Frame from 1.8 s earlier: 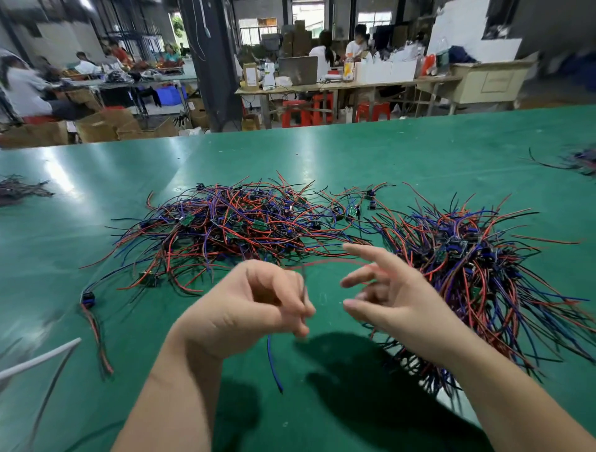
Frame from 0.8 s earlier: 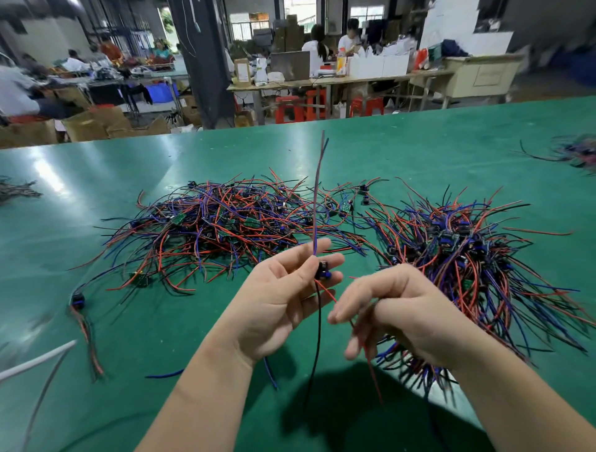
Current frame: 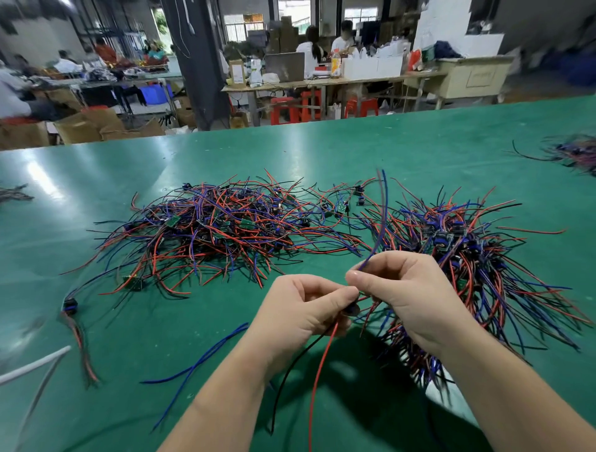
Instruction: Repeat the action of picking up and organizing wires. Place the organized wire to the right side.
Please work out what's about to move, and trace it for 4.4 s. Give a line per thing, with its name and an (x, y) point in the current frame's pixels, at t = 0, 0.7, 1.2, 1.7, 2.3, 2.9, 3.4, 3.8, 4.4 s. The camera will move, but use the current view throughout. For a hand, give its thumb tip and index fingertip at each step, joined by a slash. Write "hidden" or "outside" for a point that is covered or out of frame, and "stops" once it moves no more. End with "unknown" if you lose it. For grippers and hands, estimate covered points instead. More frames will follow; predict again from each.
small circuit board with colored wires: (351, 307) (372, 361) (347, 262) (348, 278) (359, 324) (347, 340) (340, 285) (429, 216) (370, 266)
left hand: (359, 299)/(358, 307) (382, 345)/(397, 330) (359, 278)/(331, 275) (355, 284)/(350, 275) (376, 346)/(369, 328) (359, 358)/(345, 335) (331, 275)/(345, 288) (280, 284)/(268, 263) (272, 274)/(268, 268)
right hand: (348, 279)/(350, 277) (420, 225)/(400, 234) (356, 268)/(349, 257) (353, 269)/(347, 264) (378, 241)/(370, 242) (405, 221)/(399, 218) (339, 296)/(335, 277) (428, 217)/(429, 200) (381, 256)/(370, 235)

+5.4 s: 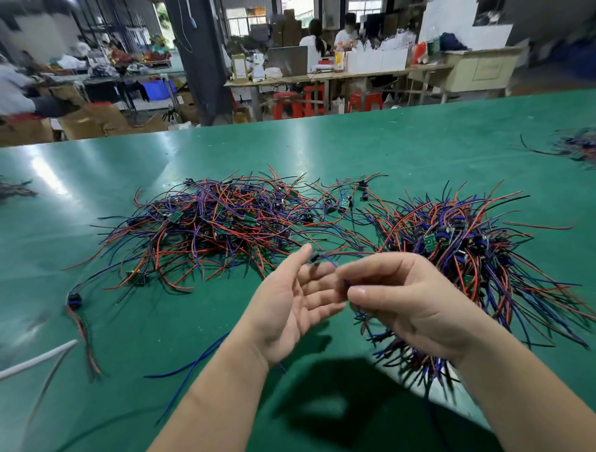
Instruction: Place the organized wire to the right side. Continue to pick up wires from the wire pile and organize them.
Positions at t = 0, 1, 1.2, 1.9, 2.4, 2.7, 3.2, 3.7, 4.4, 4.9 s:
small circuit board with colored wires: (317, 259) (351, 279) (364, 293) (341, 276) (372, 273) (368, 287) (364, 303) (386, 234) (364, 246) (364, 246)
small circuit board with colored wires: hidden hidden (301, 276) hidden hidden hidden hidden hidden (304, 290) (359, 266)
left hand: (319, 248)/(342, 264) (359, 271)/(380, 297) (382, 297)/(392, 325) (340, 279)/(348, 263) (346, 291)/(371, 267) (379, 302)/(371, 300) (372, 311)/(361, 308) (315, 251)/(327, 260) (302, 282)/(299, 272) (362, 274)/(358, 251)
right hand: (346, 309)/(340, 280) (358, 264)/(346, 273) (395, 226)/(384, 238) (344, 309)/(336, 265) (374, 251)/(363, 253) (365, 258)/(362, 263) (490, 197)/(500, 177) (376, 242)/(379, 213) (401, 235)/(391, 218) (362, 244)/(349, 248)

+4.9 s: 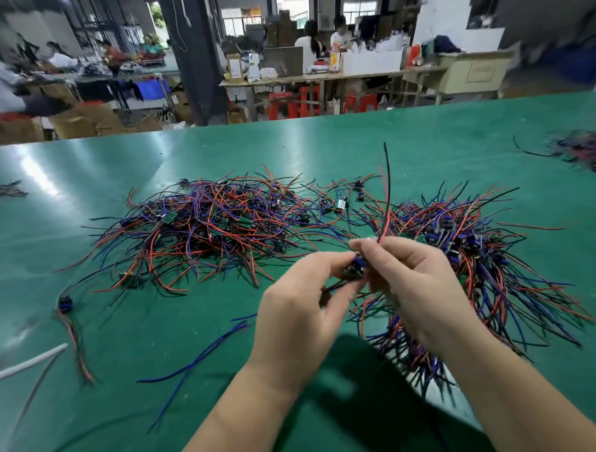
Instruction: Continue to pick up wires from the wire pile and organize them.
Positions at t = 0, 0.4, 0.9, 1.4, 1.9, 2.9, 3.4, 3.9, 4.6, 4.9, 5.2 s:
small circuit board with colored wires: (356, 267) (373, 296) (376, 311) (355, 259) (408, 262) (411, 372) (347, 277) (406, 242) stops
left hand: (358, 276)/(354, 252) (378, 295)/(371, 300) (383, 321)/(383, 319) (357, 268)/(352, 269) (320, 241)/(367, 279) (420, 389)/(402, 398) (348, 279)/(354, 302) (329, 298)/(309, 271) (308, 295)/(299, 267) (296, 295)/(265, 288) (285, 291)/(257, 297)
right hand: (358, 246)/(345, 249) (377, 246)/(368, 252) (437, 216)/(431, 205) (374, 256)/(364, 246) (404, 222)/(392, 231) (481, 208)/(469, 202) (330, 298)/(328, 263) (382, 254)/(378, 226) (347, 294)/(364, 272) (360, 288)/(386, 271) (344, 291)/(346, 267)

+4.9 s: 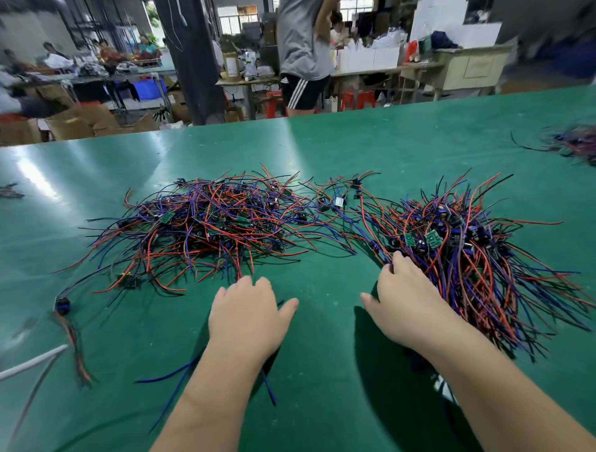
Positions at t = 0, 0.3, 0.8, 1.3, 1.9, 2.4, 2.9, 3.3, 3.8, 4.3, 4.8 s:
small circuit board with colored wires: hidden hidden hidden (266, 253) (333, 263) (351, 277) (374, 354) (347, 323) (349, 243) (342, 271) (358, 289)
left hand: (295, 293)/(264, 286) (284, 289)/(256, 296) (282, 261)/(282, 276) (268, 236)/(278, 246) (349, 280)/(331, 297) (353, 274)/(353, 273) (381, 356)/(370, 347) (354, 314)/(370, 300) (356, 281)/(345, 272) (334, 255)/(350, 291) (354, 275)/(363, 312)
right hand: (359, 285)/(385, 268) (343, 288)/(345, 264) (320, 255)/(321, 266) (300, 295)/(291, 322) (352, 256)/(342, 249) (352, 245)/(347, 260) (402, 211)/(395, 253) (406, 219)/(387, 226) (360, 246)/(344, 240) (343, 264)/(337, 266) (343, 264)/(328, 271)

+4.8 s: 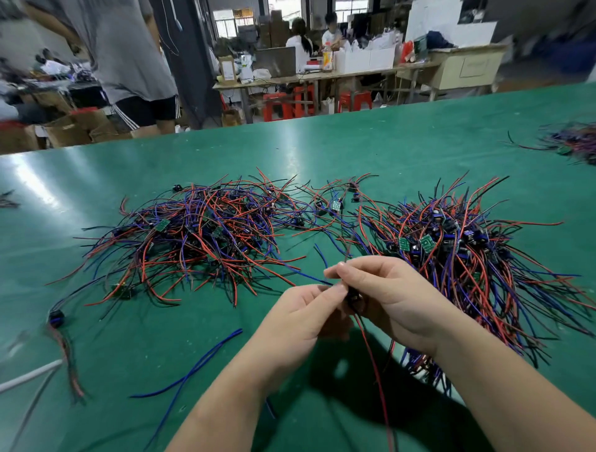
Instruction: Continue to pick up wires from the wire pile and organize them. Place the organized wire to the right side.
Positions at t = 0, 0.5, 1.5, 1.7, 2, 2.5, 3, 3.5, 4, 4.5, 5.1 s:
small circuit board with colored wires: (354, 298) (350, 289) (352, 308) (327, 280) (336, 286) (375, 285) hidden hidden hidden hidden hidden
small circuit board with colored wires: hidden hidden hidden hidden hidden hidden hidden (258, 233) (322, 272) (335, 271) (356, 310)
left hand: (349, 284)/(359, 322) (351, 280)/(355, 303) (376, 304)/(353, 322) (339, 281)/(331, 301) (333, 274)/(334, 307) (286, 284)/(270, 260) (288, 292)/(275, 269) (310, 264)/(308, 255) (354, 290)/(344, 344) (328, 275)/(334, 278) (363, 302)/(377, 328)
right hand: (337, 273)/(323, 280) (345, 274)/(334, 274) (440, 205)/(445, 206) (332, 278)/(324, 265) (325, 301)/(325, 283) (369, 261)/(360, 268) (333, 303)/(326, 299) (348, 250)/(335, 260) (340, 290)/(329, 266) (345, 259)/(330, 253) (367, 236)/(356, 248)

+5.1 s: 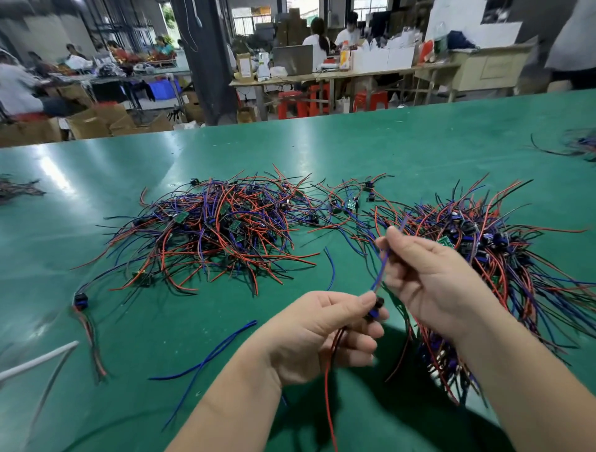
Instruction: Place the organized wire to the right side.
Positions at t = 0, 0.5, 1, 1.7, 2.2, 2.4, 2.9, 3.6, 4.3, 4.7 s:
small circuit board with colored wires: (373, 307) (369, 298) (315, 248) (359, 282) (376, 305) (344, 277) (372, 260) (378, 296) hidden hidden
small circuit board with colored wires: hidden hidden hidden hidden hidden hidden hidden (223, 214) (295, 270) (310, 264)
left hand: (382, 299)/(395, 325) (371, 300)/(395, 306) (338, 257)/(318, 250) (383, 292)/(371, 301) (400, 319)/(382, 324) (365, 281)/(361, 293) (329, 256)/(330, 262) (226, 237)/(226, 236) (398, 322)/(396, 354) (402, 333)/(371, 353)
right hand: (386, 234)/(374, 246) (408, 228)/(402, 222) (373, 303)/(342, 267) (366, 258)/(363, 276) (473, 200)/(465, 199) (367, 260)/(372, 243) (364, 265)/(358, 250) (371, 269)/(360, 266) (360, 258)/(343, 242) (387, 235)/(364, 278)

